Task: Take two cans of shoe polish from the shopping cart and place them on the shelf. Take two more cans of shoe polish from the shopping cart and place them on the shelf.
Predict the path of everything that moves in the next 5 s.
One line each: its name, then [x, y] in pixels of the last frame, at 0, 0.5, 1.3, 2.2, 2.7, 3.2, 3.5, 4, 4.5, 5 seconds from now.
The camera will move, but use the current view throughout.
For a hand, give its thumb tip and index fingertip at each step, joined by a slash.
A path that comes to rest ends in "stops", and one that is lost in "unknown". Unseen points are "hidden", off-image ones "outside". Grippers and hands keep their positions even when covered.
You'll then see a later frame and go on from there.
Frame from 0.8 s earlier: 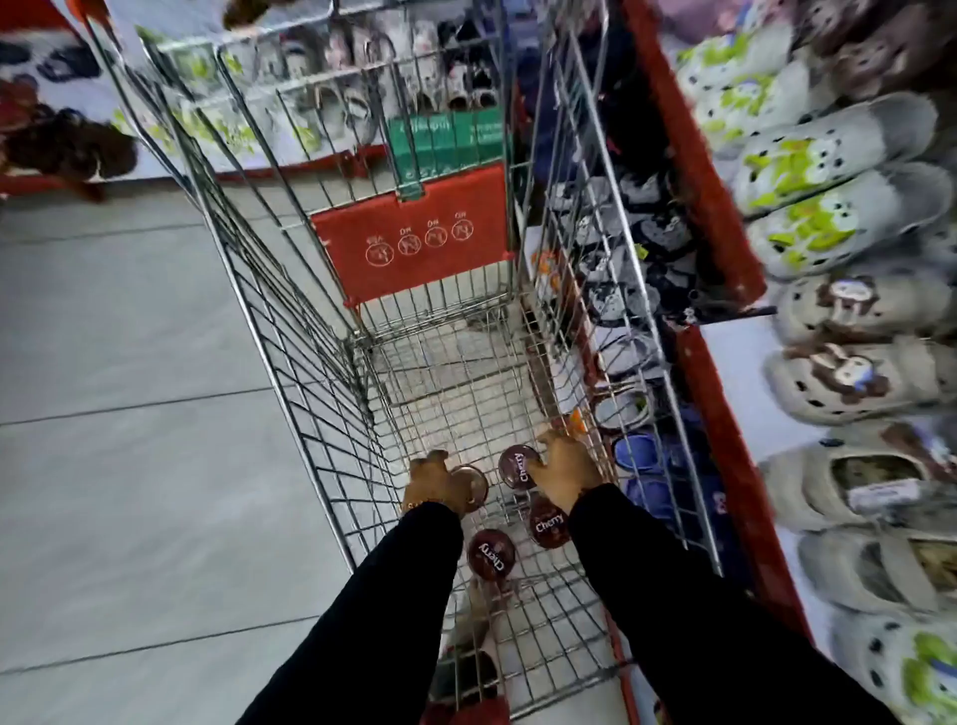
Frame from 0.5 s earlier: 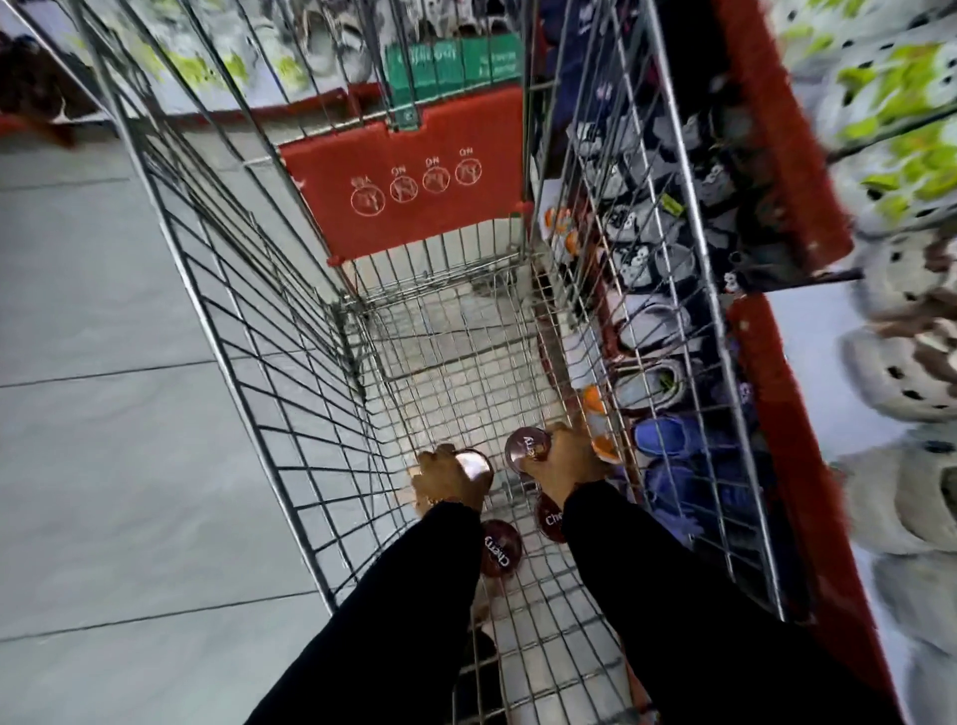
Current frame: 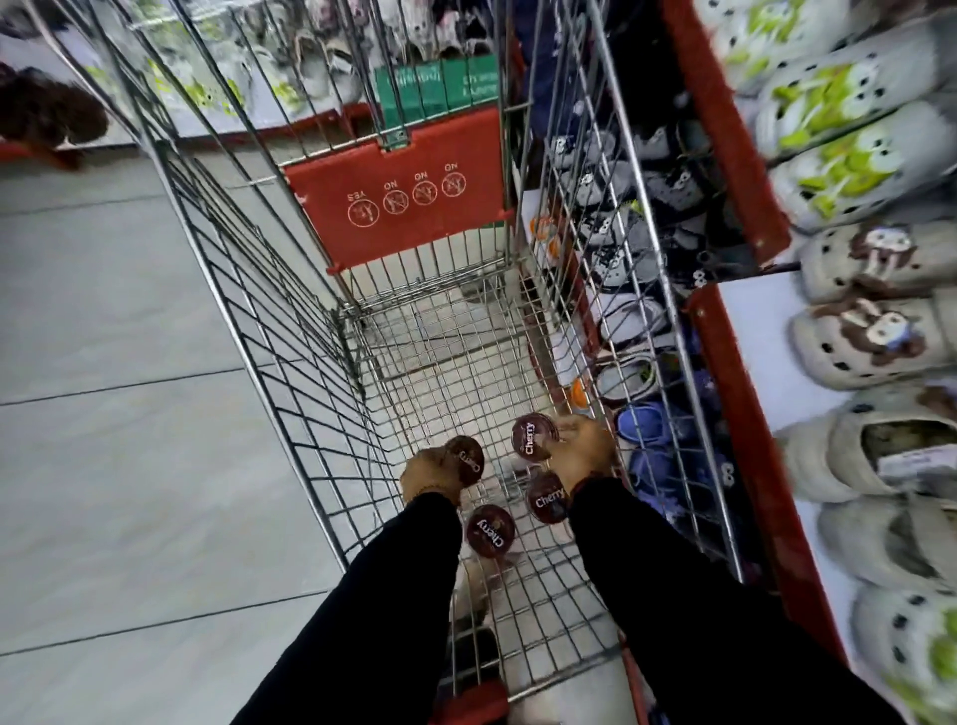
round maroon Cherry shoe polish tin: [464, 460] [482, 475] hidden hidden hidden hidden hidden hidden hidden hidden
round maroon Cherry shoe polish tin: [534, 437] [603, 450] hidden hidden hidden hidden hidden hidden hidden hidden
left hand: [453, 454]/[445, 459] [457, 484]/[461, 475] unknown
right hand: [536, 444]/[551, 432] [621, 469]/[637, 451] unknown

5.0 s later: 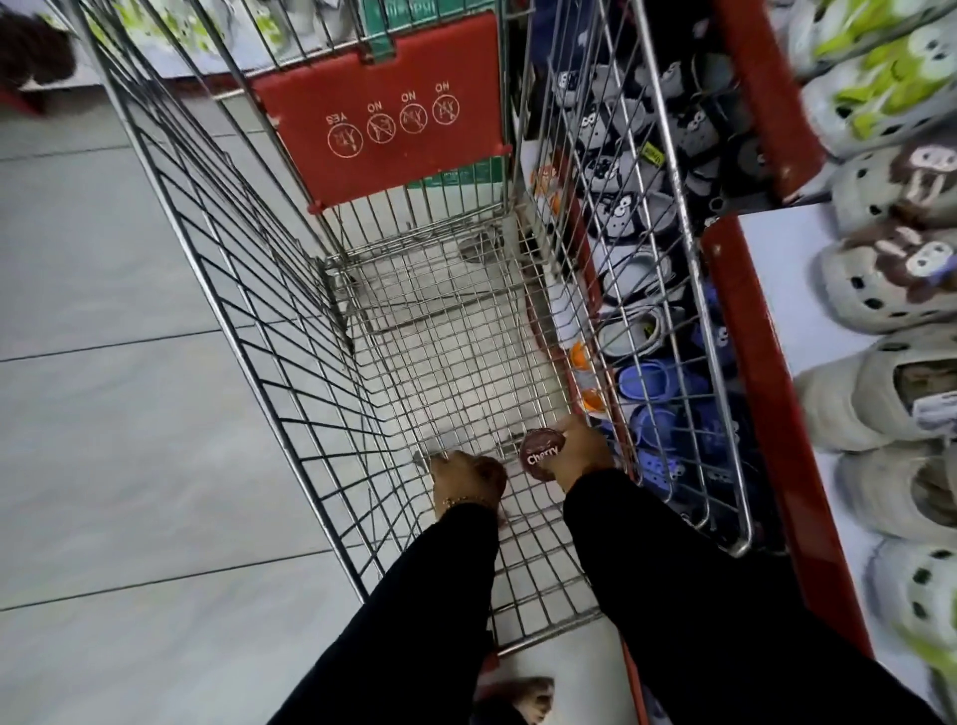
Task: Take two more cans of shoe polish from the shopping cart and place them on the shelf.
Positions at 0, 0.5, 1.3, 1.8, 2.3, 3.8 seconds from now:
round maroon Cherry shoe polish tin: [487, 475] [490, 417] hidden hidden hidden hidden
round maroon Cherry shoe polish tin: [543, 453] [592, 415] hidden hidden hidden hidden
left hand: [496, 469]/[467, 464] [496, 415]/[476, 409] unknown
right hand: [537, 471]/[557, 436] [606, 421]/[609, 402] unknown

